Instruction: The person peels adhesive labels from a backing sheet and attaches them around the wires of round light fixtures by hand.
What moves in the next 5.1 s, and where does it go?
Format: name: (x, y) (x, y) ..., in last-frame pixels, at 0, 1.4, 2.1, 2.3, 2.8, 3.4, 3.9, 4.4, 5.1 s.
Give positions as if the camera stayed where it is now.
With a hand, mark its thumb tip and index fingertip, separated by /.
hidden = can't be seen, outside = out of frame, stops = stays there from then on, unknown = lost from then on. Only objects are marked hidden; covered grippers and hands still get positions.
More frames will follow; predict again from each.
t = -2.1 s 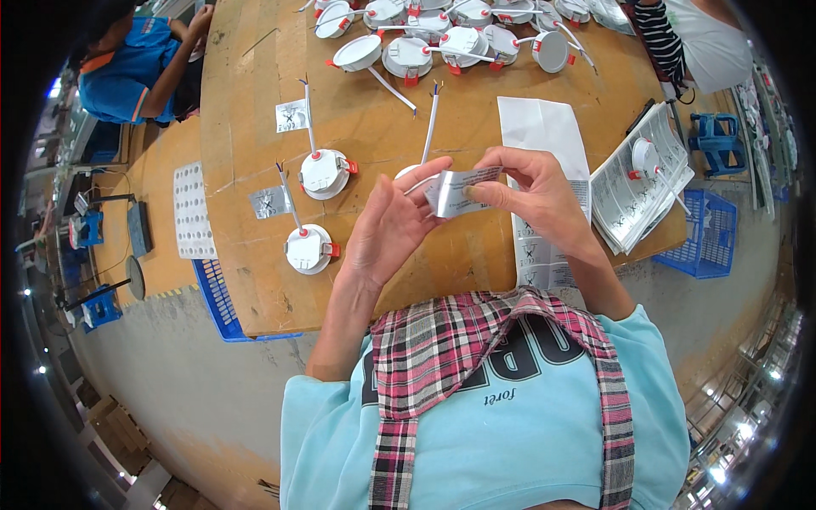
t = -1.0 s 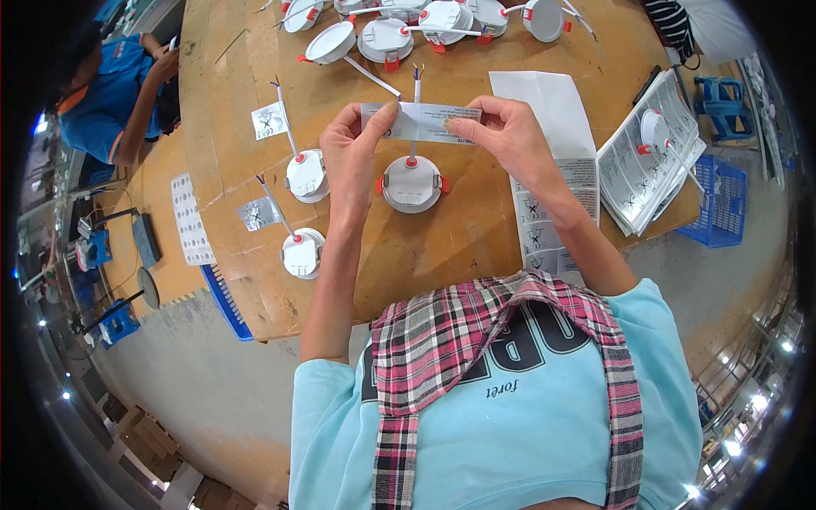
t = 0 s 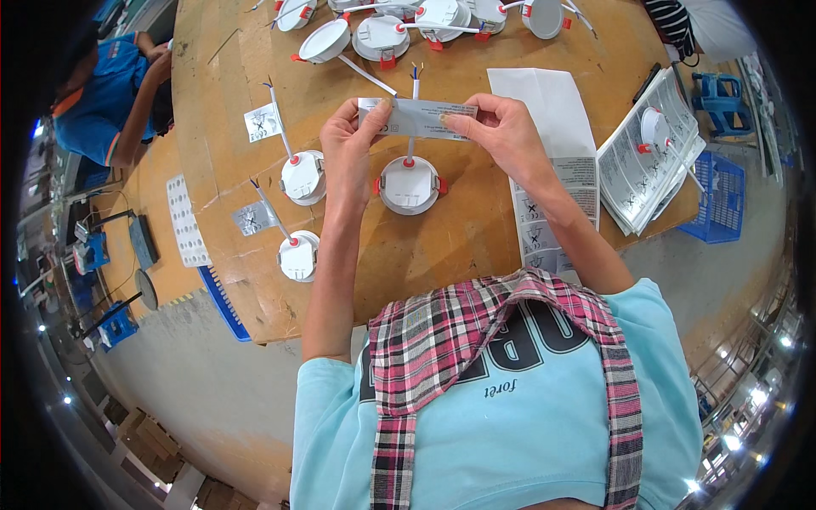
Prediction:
round white light fixture with wire: (408, 185) (413, 180) (423, 174) (422, 174) (416, 180) (414, 188) (410, 200) (415, 195) (424, 190)
silver printed adhesive label: (417, 119) (433, 107) (445, 106) (442, 103) (450, 114) (442, 127) (439, 155) (444, 140) (438, 125)
left hand: (385, 103)/(390, 105) (407, 106)/(405, 101) (452, 177)/(429, 146) (452, 177)/(429, 146) (442, 164)/(410, 136) (404, 120)/(415, 100) (470, 131)/(490, 108) (448, 117)/(448, 115) (421, 111)/(431, 107)
right hand: (449, 121)/(455, 127) (440, 114)/(458, 104) (454, 95)/(467, 95) (447, 113)/(459, 98) (462, 96)/(476, 97) (465, 122)/(469, 111) (468, 147)/(467, 135) (475, 136)/(479, 125) (461, 130)/(470, 116)

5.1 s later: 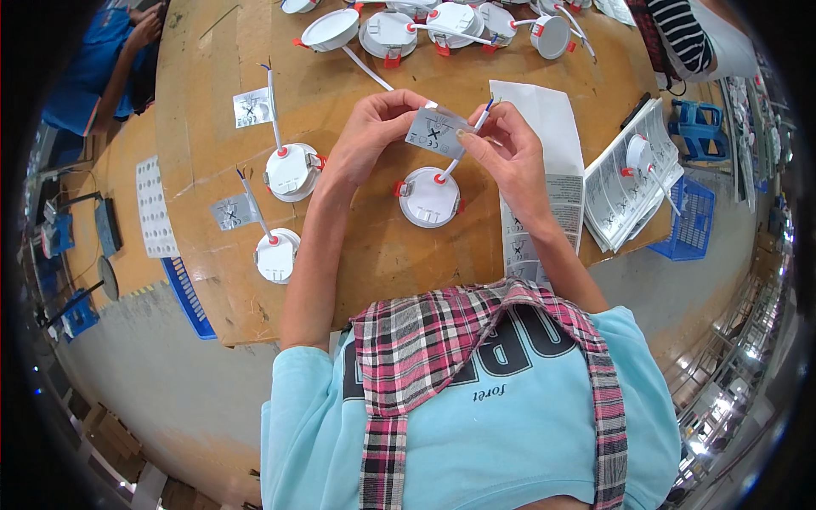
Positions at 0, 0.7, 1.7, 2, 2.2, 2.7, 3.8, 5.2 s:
round white light fixture with wire: (430, 196) (431, 196) (439, 196) (440, 195) (442, 196) (450, 192) (449, 194) (431, 193)
silver printed adhesive label: (439, 131) (442, 127) (449, 123) (449, 122) (452, 124) (451, 123) (455, 123) (457, 117)
left hand: (422, 115)/(431, 112) (421, 113)/(430, 111) (422, 105)/(432, 103) (423, 99)/(433, 100) (438, 112)/(438, 115) (435, 112)/(437, 117) (445, 118)/(443, 116) (435, 96)/(433, 85)
right hand: (463, 139)/(472, 126) (465, 134)/(474, 122) (473, 129)/(483, 114) (473, 129)/(484, 114) (474, 129)/(482, 112) (479, 120)/(481, 112) (471, 129)/(477, 107) (462, 150)/(462, 141)

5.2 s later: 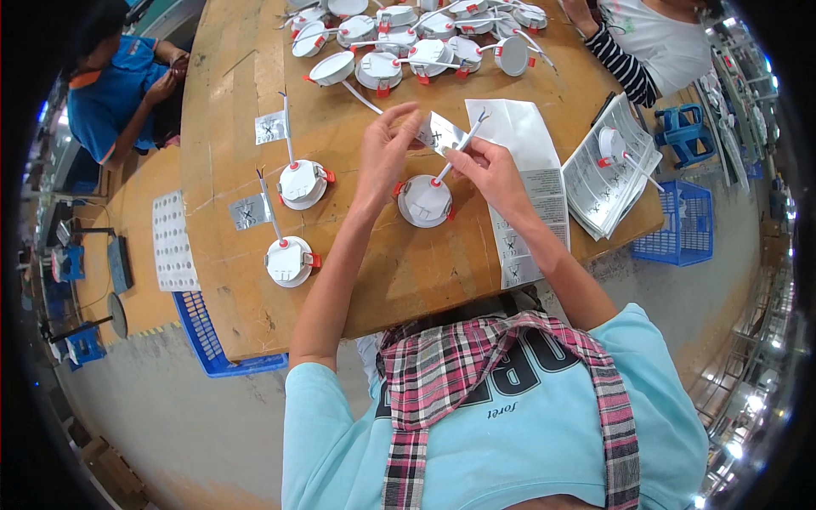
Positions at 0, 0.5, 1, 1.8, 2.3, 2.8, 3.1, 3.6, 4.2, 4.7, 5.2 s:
round white light fixture with wire: (425, 200) (432, 203) (345, 153) (309, 144) (306, 141) (295, 152) stops
silver printed adhesive label: (441, 134) (446, 143) (342, 93) (306, 88) (309, 86) (305, 93) stops
round white light fixture with wire: (379, 71) (379, 71) (379, 71) (379, 71) (379, 71) (393, 159) (405, 187) (423, 230) (410, 207) (407, 216) (402, 205)
left hand: (419, 115)/(418, 110) (445, 212)/(421, 173) (360, 158)/(338, 134) (319, 145)/(298, 126) (322, 143)/(299, 125) (394, 173)/(344, 120) (425, 208)/(401, 163) (443, 250)/(421, 206) (429, 216)/(399, 191) (427, 225)/(398, 199) (422, 212)/(389, 193)
right hand: (447, 159)/(448, 155) (457, 158)/(455, 167) (490, 195)/(480, 185) outside (418, 57)/(420, 45) (423, 126)/(414, 119) (445, 116)/(437, 85) (445, 119)/(411, 135) (424, 96)/(404, 113) (423, 115)/(399, 127) (396, 101)/(386, 114)

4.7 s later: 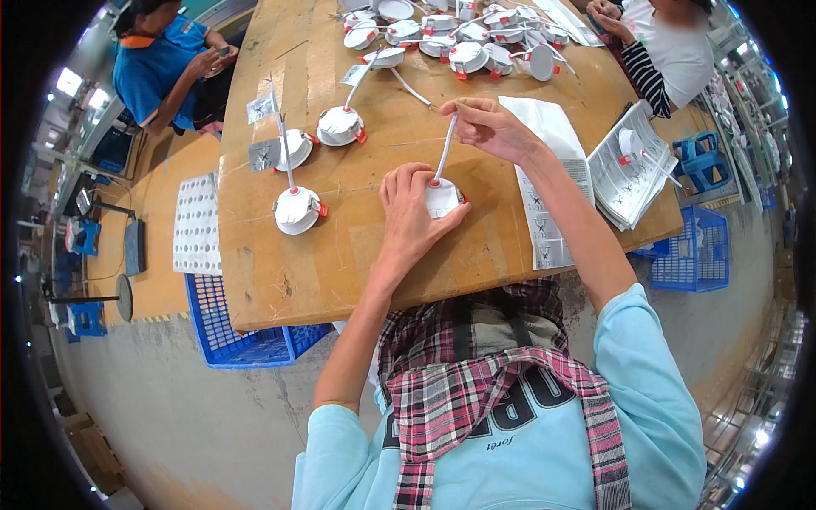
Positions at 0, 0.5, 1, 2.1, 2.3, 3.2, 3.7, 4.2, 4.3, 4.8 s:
round white light fixture with wire: (440, 199) (435, 193) (430, 191) (414, 191) stops
silver printed adhesive label: (561, 173) (561, 173) (561, 173) (539, 181) (535, 186) (535, 186) (534, 176) (647, 138) (611, 141) (518, 153)
white label backing sheet: (555, 173) (555, 173) (555, 173) (545, 190) (543, 195) (542, 197) (533, 199) (539, 191) stops
left hand: (460, 209)/(433, 181) (454, 198)/(424, 175) (457, 199)/(414, 154) (516, 157)/(518, 160) (508, 155)/(511, 158) (510, 160)/(512, 150) (499, 159)/(495, 149) (513, 159)/(496, 143) (520, 153)/(496, 130) (496, 150)/(497, 142)
right hand: (462, 100)/(439, 111) (436, 93)/(425, 105) (546, 124)/(537, 120) (536, 172)/(538, 164) (530, 172)/(532, 166) (528, 172)/(537, 169) (548, 176)/(553, 170) (662, 122)/(649, 107) (623, 120)/(611, 108) (535, 140)/(532, 124)

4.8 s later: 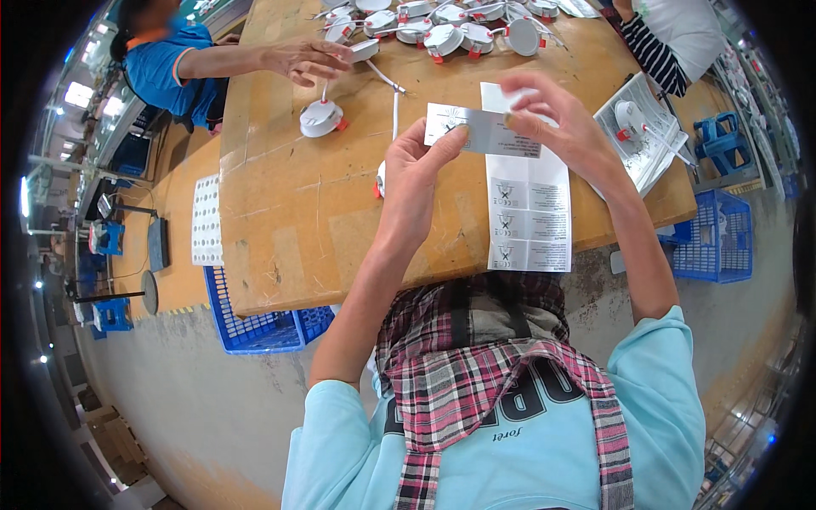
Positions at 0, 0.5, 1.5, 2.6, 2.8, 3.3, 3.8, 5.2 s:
round white light fixture with wire: (386, 180) (407, 184) (410, 192) (408, 205) (403, 206) (412, 209) (402, 207) (402, 207)
silver printed adhesive label: (483, 131) (465, 130) (405, 80) (390, 110) (385, 112) (380, 119) (454, 82) (402, 159)
left hand: (462, 131)/(467, 122) (430, 191)/(378, 156) (363, 123)/(361, 119) (413, 231)/(409, 207) (408, 231)/(412, 212) (414, 234)/(422, 217) (383, 219)/(379, 189) (381, 153)/(380, 160)
right hand: (508, 117)/(506, 99) (497, 122)/(499, 125) (443, 65)/(439, 63) (393, 158)/(397, 147) (392, 171)/(393, 160) (383, 174)/(386, 166) (450, 105)/(453, 62) (427, 148)/(421, 123)

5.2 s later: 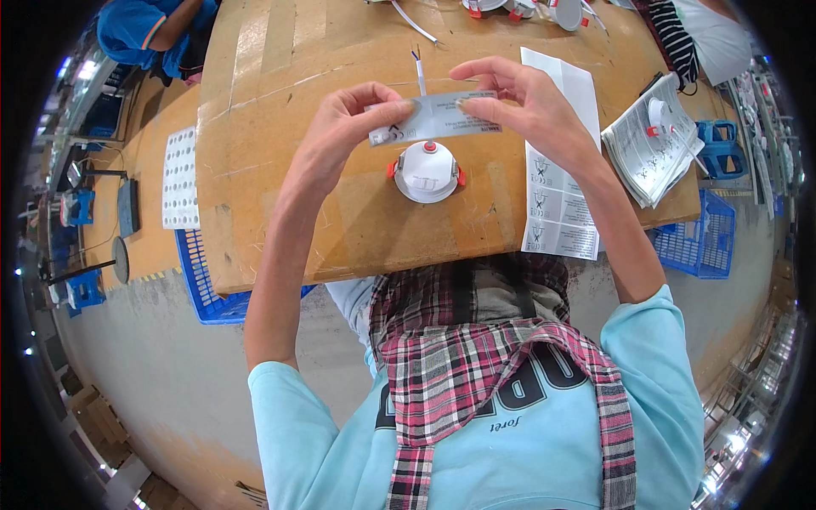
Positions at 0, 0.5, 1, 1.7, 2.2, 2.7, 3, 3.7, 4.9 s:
round white light fixture with wire: (427, 172) (427, 172) (427, 172) (427, 172) (433, 173) (437, 172) (441, 176) (444, 177) (438, 183)
silver printed adhesive label: (433, 117) (429, 94) (428, 95) (428, 97) (435, 101) (450, 95) (448, 99) (435, 98) (449, 110)
left hand: (406, 107)/(401, 115) (402, 86)/(399, 94) (403, 84)/(400, 90) (401, 85)/(400, 92) (413, 84)/(414, 91) (414, 122)/(395, 103) (455, 187)/(429, 152) (459, 185)/(427, 155) (456, 90)/(479, 83)
right hand: (466, 109)/(456, 79) (456, 86)/(451, 66) (454, 86)/(451, 69) (455, 88)/(454, 71) (434, 82)/(439, 77) (443, 83)/(455, 89) (444, 86)/(456, 89) (441, 108)/(447, 96) (455, 103)/(459, 92)

